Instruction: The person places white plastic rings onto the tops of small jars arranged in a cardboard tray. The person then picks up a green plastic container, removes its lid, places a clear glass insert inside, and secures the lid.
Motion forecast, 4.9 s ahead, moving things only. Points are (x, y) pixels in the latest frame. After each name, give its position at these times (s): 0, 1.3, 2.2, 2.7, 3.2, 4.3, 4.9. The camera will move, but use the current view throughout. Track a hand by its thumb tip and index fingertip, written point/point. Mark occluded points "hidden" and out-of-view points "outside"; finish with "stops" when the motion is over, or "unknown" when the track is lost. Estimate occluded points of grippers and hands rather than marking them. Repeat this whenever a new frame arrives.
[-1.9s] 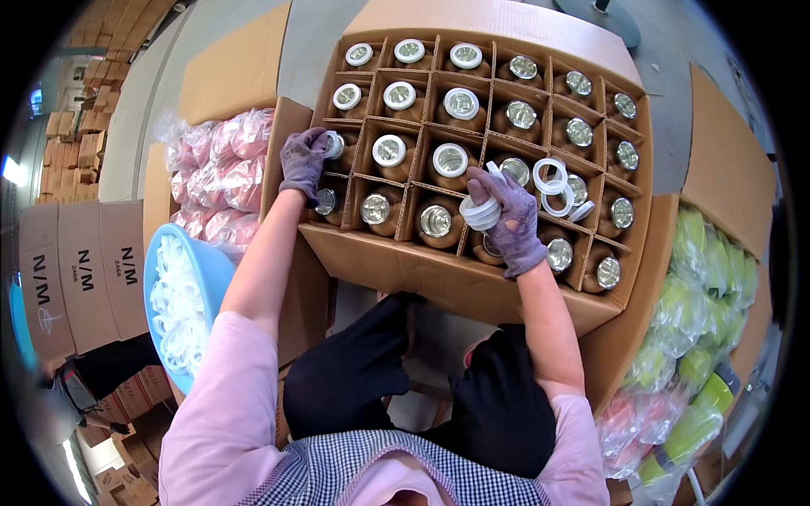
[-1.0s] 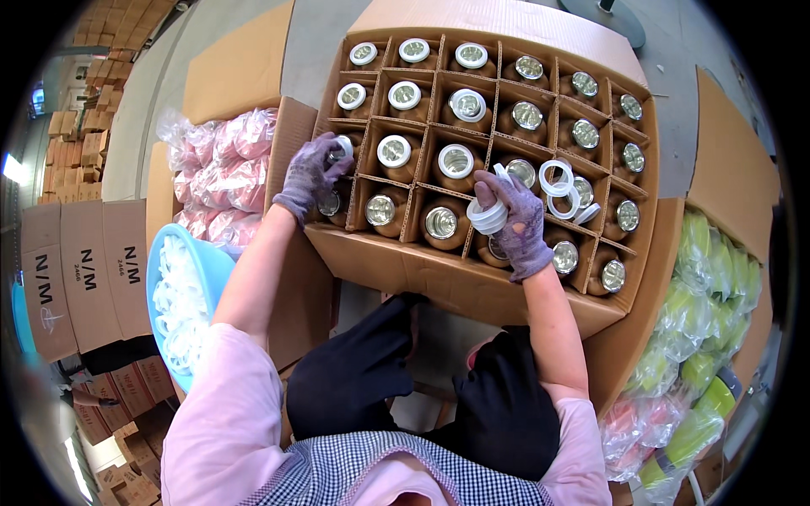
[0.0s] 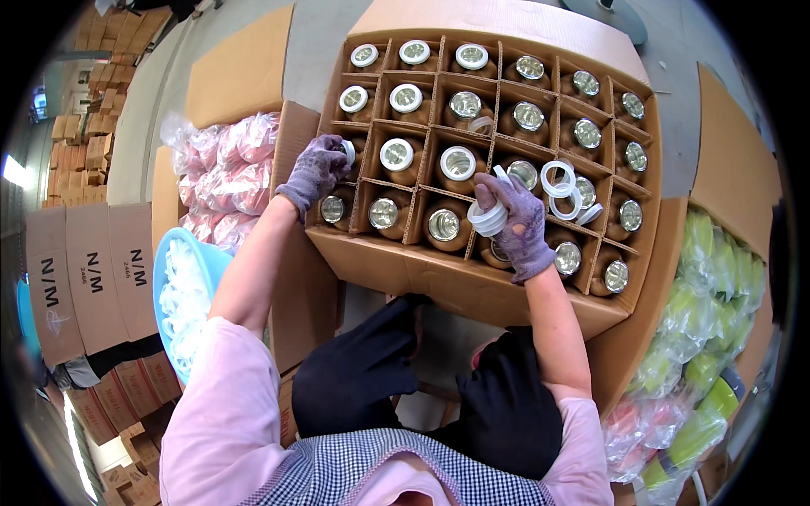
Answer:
white plastic ring: hidden hidden hidden hidden hidden (487, 209) (334, 194)
stack of white plastic rings: (489, 216) (491, 220) (488, 218) (490, 218) (486, 220) (494, 201) (509, 228)
left hand: (343, 171)/(344, 162) (343, 158)/(352, 148) (341, 168)/(344, 129) (338, 168)/(340, 151) (335, 162)/(344, 145) (476, 216)/(475, 201) (339, 204)/(330, 197)
right hand: (477, 190)/(479, 177) (484, 190)/(483, 178) (479, 192)/(481, 179) (480, 191)/(481, 179) (479, 191)/(481, 179) (476, 195)/(482, 171) (504, 200)/(507, 185)

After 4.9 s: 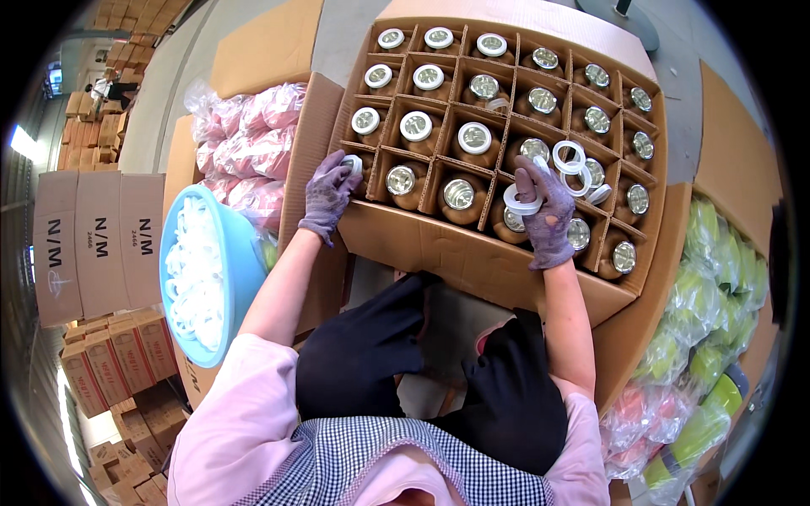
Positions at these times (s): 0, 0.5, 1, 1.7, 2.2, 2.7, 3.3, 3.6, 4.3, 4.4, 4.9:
white plastic ring: hidden hidden hidden hidden hidden (523, 206) (461, 196) (460, 200) (468, 199) (469, 199) (475, 198)
white plastic ring: hidden hidden hidden hidden hidden hidden (542, 220) (541, 220) (535, 216) (527, 202) (514, 215)
left hand: (356, 176)/(348, 169) (354, 186)/(350, 178) (353, 173)/(354, 152) (398, 185)/(394, 178) (400, 195)/(402, 188) (510, 213)/(519, 188) (455, 211)/(460, 198) (449, 217)/(453, 210) (536, 210)/(541, 194) (526, 192)/(530, 177) (504, 233)/(511, 225)
right hand: (518, 173)/(521, 159) (522, 171)/(524, 159) (517, 171)/(522, 156) (501, 183)/(514, 160) (506, 179)/(515, 163) (526, 174)/(538, 142) (552, 183)/(558, 168) (549, 182)/(554, 168) (563, 180)/(565, 159) (575, 187)/(580, 167) (593, 212)/(595, 196)

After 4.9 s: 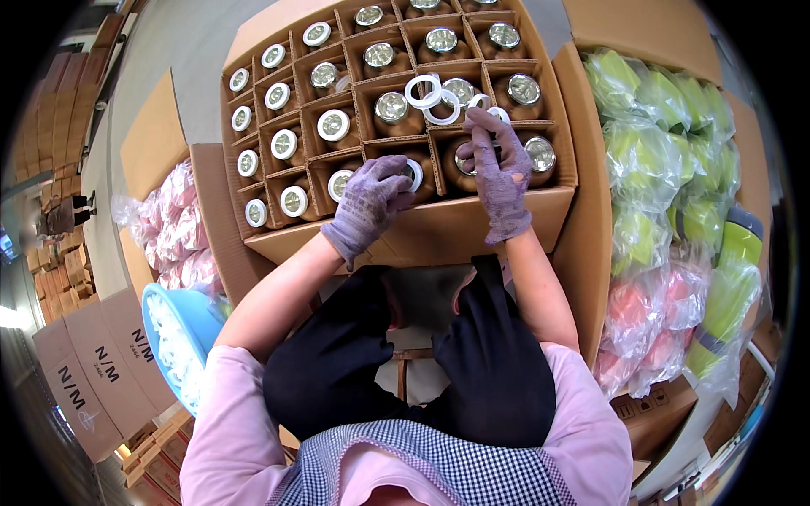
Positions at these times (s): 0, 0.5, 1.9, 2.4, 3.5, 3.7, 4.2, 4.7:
white plastic ring: (496, 120) (454, 142) (399, 94) (391, 102) stops
bunch of white plastic rings: (432, 99) (432, 99) hidden (433, 94) (451, 80) stops
left hand: (407, 196)/(407, 185) (414, 180)/(419, 146) (389, 110)/(390, 100) (393, 111)/(386, 94) (385, 139)/(391, 118) (379, 126)/(388, 118) (404, 133)/(417, 107) (349, 87)/(346, 73)
right hand: (476, 129)/(471, 112) (470, 129)/(473, 95) (407, 99)/(411, 83) (446, 104)/(432, 87) (456, 88)/(459, 68) stops

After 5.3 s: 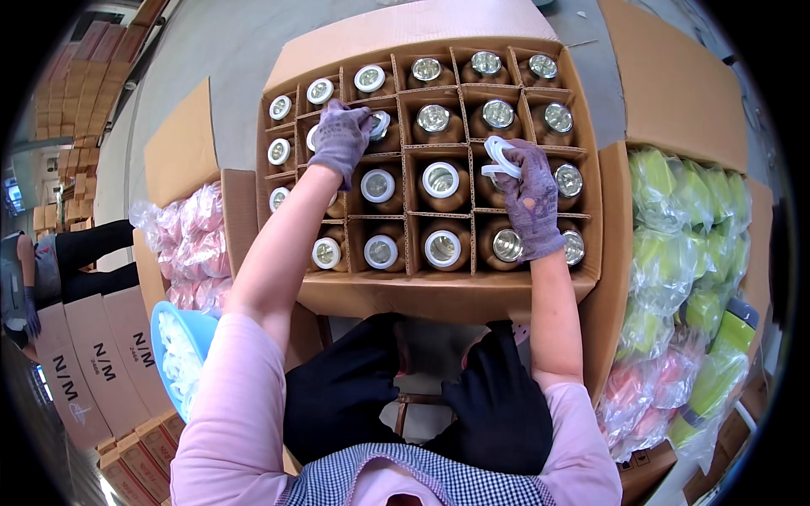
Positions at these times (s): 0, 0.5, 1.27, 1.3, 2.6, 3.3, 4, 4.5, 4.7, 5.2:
white plastic ring: hidden hidden hidden hidden hidden hidden (430, 92) (431, 124) (439, 118) hidden
left hand: (367, 121)/(360, 111) (373, 139)/(370, 123) (359, 134)/(371, 121) (356, 130)/(371, 115) (379, 146)/(376, 138) (468, 151)/(478, 125) (425, 106)/(421, 94) (418, 135)/(428, 129) (424, 137)/(444, 124) (464, 124)/(477, 115)
right hand: (496, 170)/(507, 153) (493, 168)/(505, 154) (496, 171)/(504, 153) (494, 171)/(503, 153) (494, 168)/(502, 153) (487, 167)/(489, 157) (511, 170)/(516, 145) (496, 171)/(501, 148) (492, 168)/(497, 144) (504, 168)/(510, 137)

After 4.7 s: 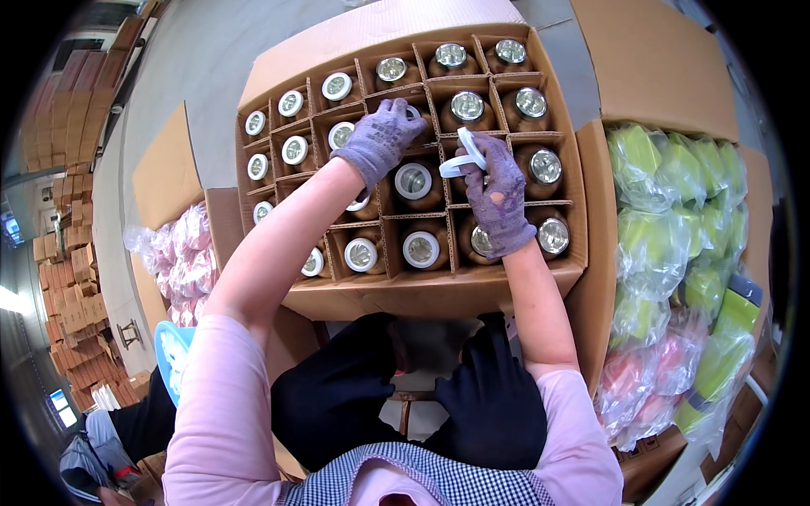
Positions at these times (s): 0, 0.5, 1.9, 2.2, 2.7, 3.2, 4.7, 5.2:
white plastic ring: (409, 116) hidden (390, 119) stops
white plastic ring: hidden (449, 123) (393, 69) (382, 69) stops
white plastic ring: hidden (474, 165) (456, 169) (473, 153) (461, 107) stops
white plastic ring: hidden hidden hidden hidden (496, 189) (490, 189) (481, 178) (480, 173)
left hand: (397, 137)/(416, 121) (431, 121)/(443, 110) (403, 79)/(384, 60) (466, 146)/(472, 131) (458, 124)/(463, 107) (470, 122)/(470, 112) (478, 204)/(481, 188) (470, 197)/(475, 184)
right hand: (464, 162)/(466, 137) (476, 160)/(479, 128) (465, 165)/(459, 135) (473, 150)/(475, 135) (498, 190)/(508, 165) (501, 186)/(506, 174) (519, 179)/(519, 164) (514, 180)/(517, 165)

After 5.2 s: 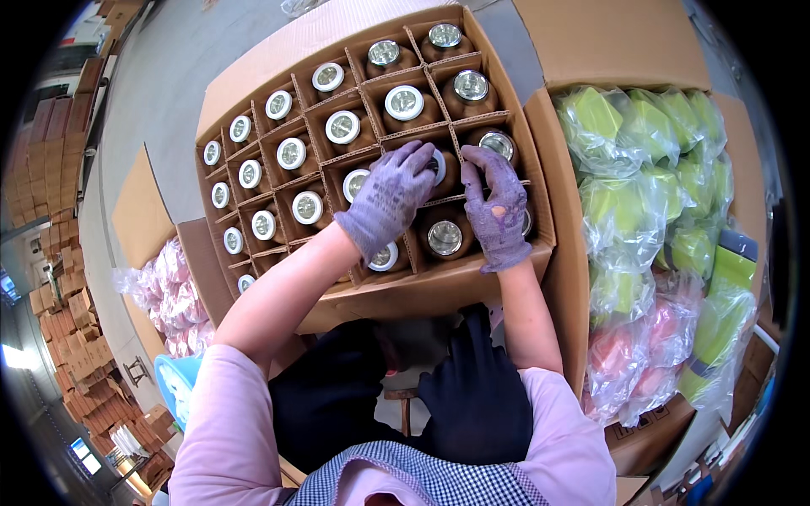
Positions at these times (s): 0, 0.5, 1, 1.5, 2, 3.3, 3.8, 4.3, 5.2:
bunch of white plastic rings: hidden hidden hidden hidden hidden (171, 429) (206, 393) (528, 294) (532, 310)
white plastic ring: hidden hidden hidden hidden hidden hidden hidden (440, 205) (450, 231)
left hand: (427, 191)/(429, 177) (423, 189)/(436, 173) (419, 183)/(450, 144) (435, 181)/(436, 156) (181, 422)/(165, 406) (206, 484)/(192, 474) (186, 412)/(186, 382) (443, 208)/(442, 187) (445, 242)/(452, 211)
right hand: (467, 168)/(467, 152) (441, 234)/(437, 215) (468, 210)/(470, 195) (459, 181)/(458, 165) (276, 305)/(265, 272) (161, 432)/(155, 422) (203, 389)/(183, 374) (536, 272)/(521, 257) (528, 312)/(526, 282)

